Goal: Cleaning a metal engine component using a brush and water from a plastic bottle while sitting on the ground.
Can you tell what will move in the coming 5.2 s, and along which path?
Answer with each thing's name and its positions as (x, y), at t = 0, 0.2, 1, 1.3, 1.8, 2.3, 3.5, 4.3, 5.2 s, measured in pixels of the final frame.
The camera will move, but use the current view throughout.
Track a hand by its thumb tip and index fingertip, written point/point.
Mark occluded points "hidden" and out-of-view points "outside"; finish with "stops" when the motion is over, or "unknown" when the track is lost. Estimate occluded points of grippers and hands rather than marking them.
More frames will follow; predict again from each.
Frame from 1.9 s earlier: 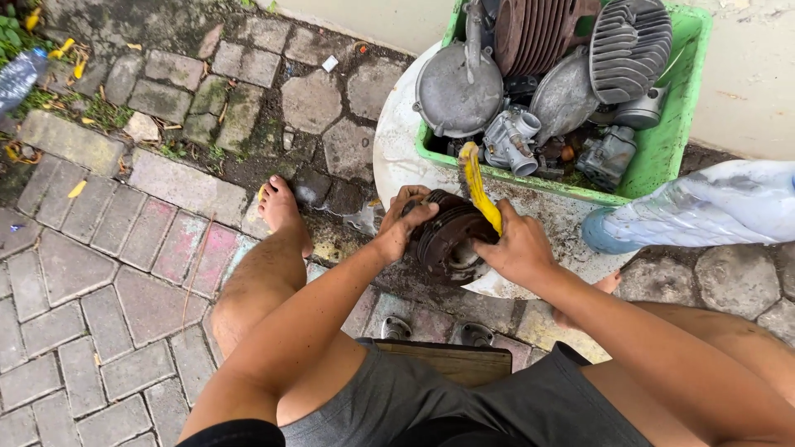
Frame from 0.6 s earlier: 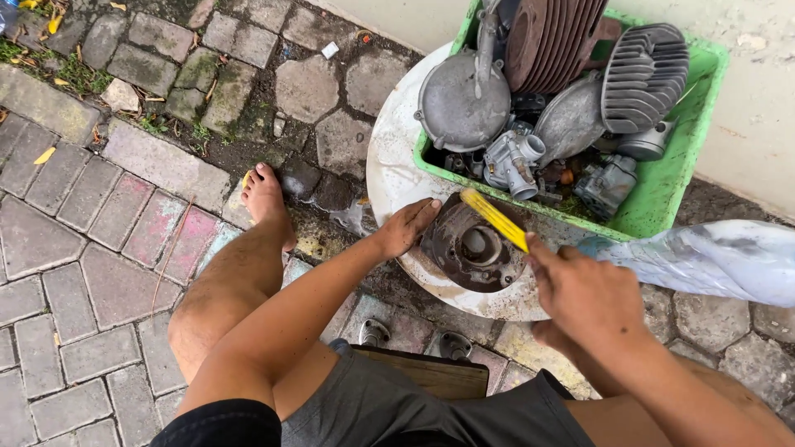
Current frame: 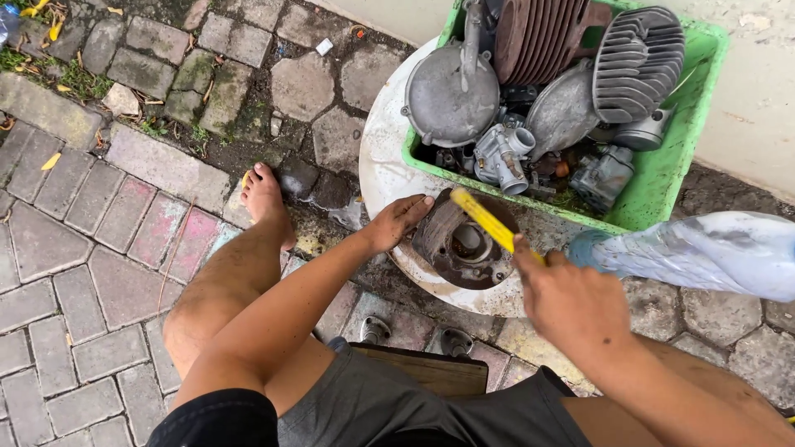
yellow-handled brush: (497, 227) (477, 303) (466, 272) (462, 257) (506, 232) (473, 264) (492, 290) (507, 288) (555, 241)
left hand: (429, 201)/(427, 194) (429, 199)/(427, 194) (431, 197)/(434, 210) (432, 196)/(424, 225) (430, 195)/(428, 220) (430, 200)/(436, 208) (438, 200)/(422, 222) (433, 201)/(417, 220) (429, 202)/(425, 222)
right hand: (540, 270)/(520, 245) (529, 334)/(495, 304) (516, 304)/(488, 282) (507, 295)/(484, 270) (532, 294)/(516, 266) (510, 312)/(493, 274) (521, 347)/(507, 300) (542, 319)/(526, 287) (561, 307)/(549, 282)

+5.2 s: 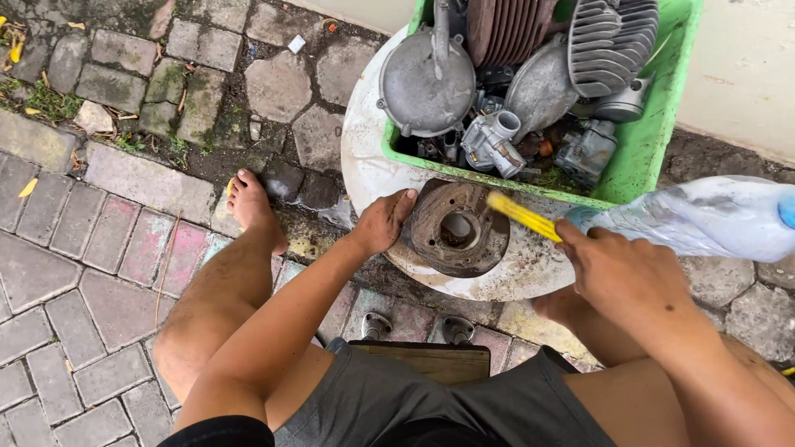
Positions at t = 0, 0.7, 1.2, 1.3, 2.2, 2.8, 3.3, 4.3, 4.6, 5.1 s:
yellow-handled brush: (537, 222) (497, 226) (480, 234) (486, 241) (375, 167) (373, 174) (364, 178) (372, 176) (430, 252) (431, 260)
plastic bottle with blue cap: (689, 221) (689, 221) (682, 223) (676, 234) (623, 138) (543, 218) outside (725, 118) (578, 217) (531, 185)
left hand: (410, 194)/(408, 214) (503, 215)/(514, 218) (501, 216)/(498, 218) (507, 221)/(505, 224) (402, 157)/(417, 163) (397, 139)/(417, 156) (386, 135)/(400, 148) (395, 138)/(413, 152) (476, 302)/(435, 267) (560, 280)/(494, 241)
right hand: (547, 287)/(534, 264) (535, 290)/(537, 249) (691, 247)/outside (688, 257)/outside outside (587, 229)/(737, 138) outside outside (692, 233)/outside (545, 257)/(581, 166)

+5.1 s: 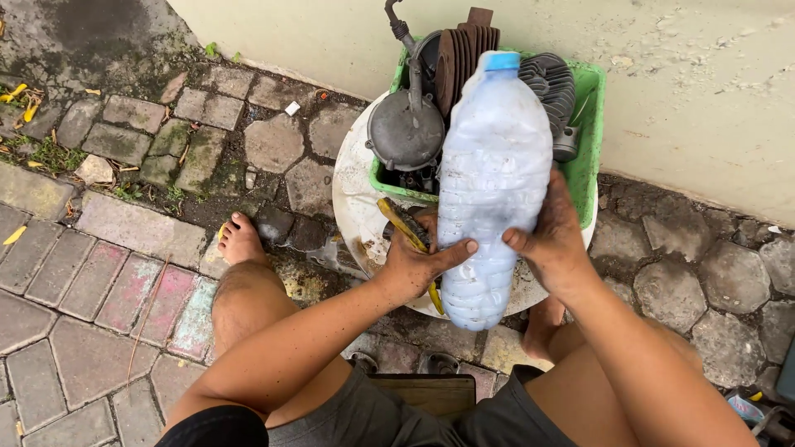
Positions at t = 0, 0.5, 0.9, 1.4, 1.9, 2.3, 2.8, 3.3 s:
yellow-handled brush: (416, 248) (437, 259) (514, 302) (512, 324) (506, 313) (509, 319) stops
plastic bottle with blue cap: (491, 192) (505, 233) (575, 289) (571, 303) (563, 300) (557, 297) (544, 297) (531, 293)
left hand: (513, 246)/(466, 238) (506, 268)/(458, 229) (584, 309)/(567, 285) (544, 334)/(575, 324) (562, 309)/(560, 298) (566, 326)/(567, 300) (556, 326)/(564, 308) (551, 318)/(562, 309)
right hand: (502, 232)/(524, 171) (510, 302)/(505, 258) (596, 329)/(583, 276) (582, 333)/(579, 313) (572, 322)/(575, 283) (540, 313)/(544, 266) (501, 310)/(524, 273) (494, 304)/(516, 282)

